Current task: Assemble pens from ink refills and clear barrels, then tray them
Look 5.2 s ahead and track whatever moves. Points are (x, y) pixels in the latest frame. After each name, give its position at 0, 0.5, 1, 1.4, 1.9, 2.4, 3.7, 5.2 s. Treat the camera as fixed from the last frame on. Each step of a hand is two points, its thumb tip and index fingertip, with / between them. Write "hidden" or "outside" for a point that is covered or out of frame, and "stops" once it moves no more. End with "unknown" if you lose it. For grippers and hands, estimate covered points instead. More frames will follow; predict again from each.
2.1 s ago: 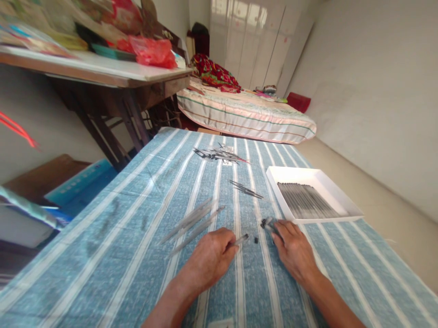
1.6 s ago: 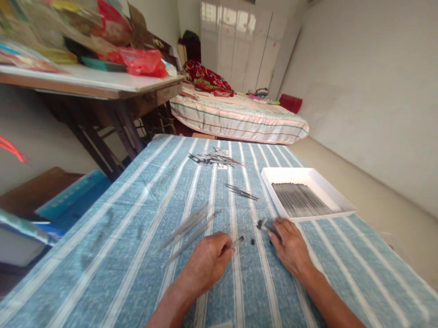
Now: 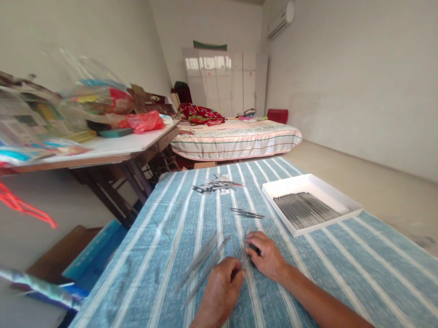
clear pen with black end: (235, 260) (227, 254) (222, 261) (222, 262) (224, 260) (225, 258) (214, 250) (221, 253)
small clear and black pen cap: hidden hidden hidden hidden hidden hidden (248, 246) (242, 256)
left hand: (241, 272)/(242, 281) (230, 256)/(230, 262) (224, 250)/(219, 253) (220, 248)/(220, 254) (224, 249)/(223, 260) (225, 249)/(224, 251) (211, 246)/(210, 249) (220, 248)/(219, 252)
right hand: (250, 249)/(245, 246) (251, 233)/(247, 237) (259, 227)/(255, 230) (260, 226)/(257, 229) (260, 230)/(258, 232) (255, 240)/(242, 242) (247, 248)/(242, 249) (242, 257)/(242, 265)

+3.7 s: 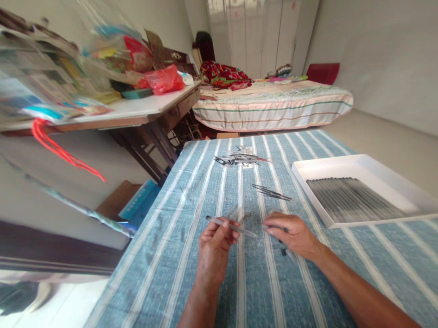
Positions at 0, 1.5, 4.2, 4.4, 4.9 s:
clear pen with black end: (232, 227) (239, 230) (362, 193) stops
small clear and black pen cap: (270, 228) (262, 235) hidden hidden hidden
left hand: (229, 222)/(228, 223) (239, 225)/(237, 227) unknown
right hand: (268, 230)/(262, 229) (261, 236)/(260, 243) (364, 194)/(359, 199) (367, 202)/(363, 199) (367, 209)/(363, 202)

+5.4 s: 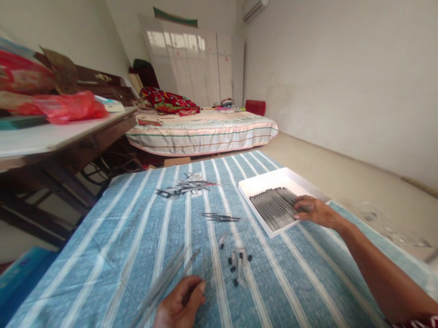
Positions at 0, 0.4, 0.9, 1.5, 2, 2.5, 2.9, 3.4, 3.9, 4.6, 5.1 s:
clear pen barrel: (185, 270) (185, 270) (185, 270) (185, 270) (185, 270) (185, 270) (185, 270) (176, 289) (179, 299) (176, 302) (177, 312)
thin black ink refill: hidden hidden hidden hidden hidden hidden hidden hidden (223, 231) (215, 256) (211, 273)
right hand: (295, 215)/(294, 211) (273, 194)/(267, 193) (266, 192)/(261, 194) (266, 191)/(261, 192) (230, 236)/(226, 240) (230, 230)/(228, 229) (232, 231)/(230, 231) (233, 235)/(226, 237) (234, 231)/(232, 233) (220, 253)/(221, 260) (218, 264)/(222, 273)

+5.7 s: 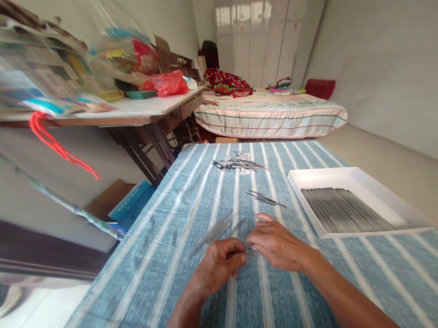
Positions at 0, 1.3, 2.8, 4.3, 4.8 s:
clear pen barrel: (235, 252) (236, 243) (235, 245) (242, 252) (242, 252)
small black pen end piece: hidden (266, 226) (265, 226) (255, 243) (255, 243)
left hand: (248, 258)/(249, 260) (246, 244)/(249, 235) (247, 245)/(249, 238) (253, 255)/(256, 258) (252, 254)/(256, 258)
right hand: (252, 245)/(254, 253) (267, 218)/(263, 222) (268, 224)/(264, 231) (256, 248)/(251, 249) (256, 247)/(254, 249)

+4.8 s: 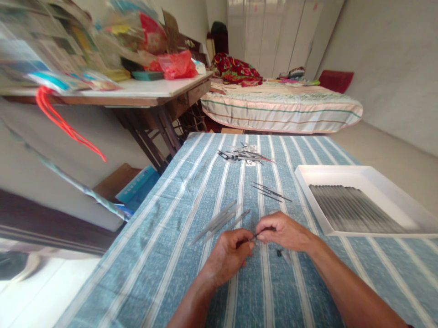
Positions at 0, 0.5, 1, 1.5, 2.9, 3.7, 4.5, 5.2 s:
clear pen barrel: (245, 241) (245, 241) (247, 242) (247, 241) (247, 241) (253, 229) (238, 229) (230, 223)
small black pen end piece: (258, 234) (258, 234) (258, 239) hidden hidden hidden (242, 204) (209, 208)
left hand: (255, 244)/(259, 249) (256, 245)/(259, 249) (257, 247)/(260, 249) (256, 245)/(259, 248) (255, 245)/(260, 247) (256, 238)/(254, 237) (245, 224)/(241, 231) (234, 220)/(230, 219)
right hand: (259, 238)/(257, 240) (259, 238)/(257, 241) (255, 233)/(266, 248) (256, 237)/(261, 244) (255, 234)/(263, 244) (259, 225)/(263, 226) unknown

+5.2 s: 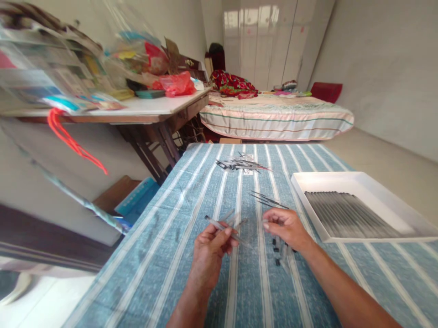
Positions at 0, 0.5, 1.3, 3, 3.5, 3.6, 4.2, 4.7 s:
clear pen barrel: (228, 232) (225, 232) (227, 233) (360, 208) (359, 207) (359, 208) (367, 211) hidden
small black pen end piece: (207, 218) (196, 229) (201, 230) hidden hidden hidden hidden hidden
small clear and black pen cap: (268, 223) (257, 233) (249, 235) hidden hidden hidden hidden hidden
right hand: (264, 225)/(264, 224) (257, 236)/(260, 233) (249, 239)/(253, 238) (361, 209)/(359, 213) (358, 207)/(361, 216) (358, 207)/(362, 216) (362, 207)/(367, 218) (290, 216)/(294, 225)

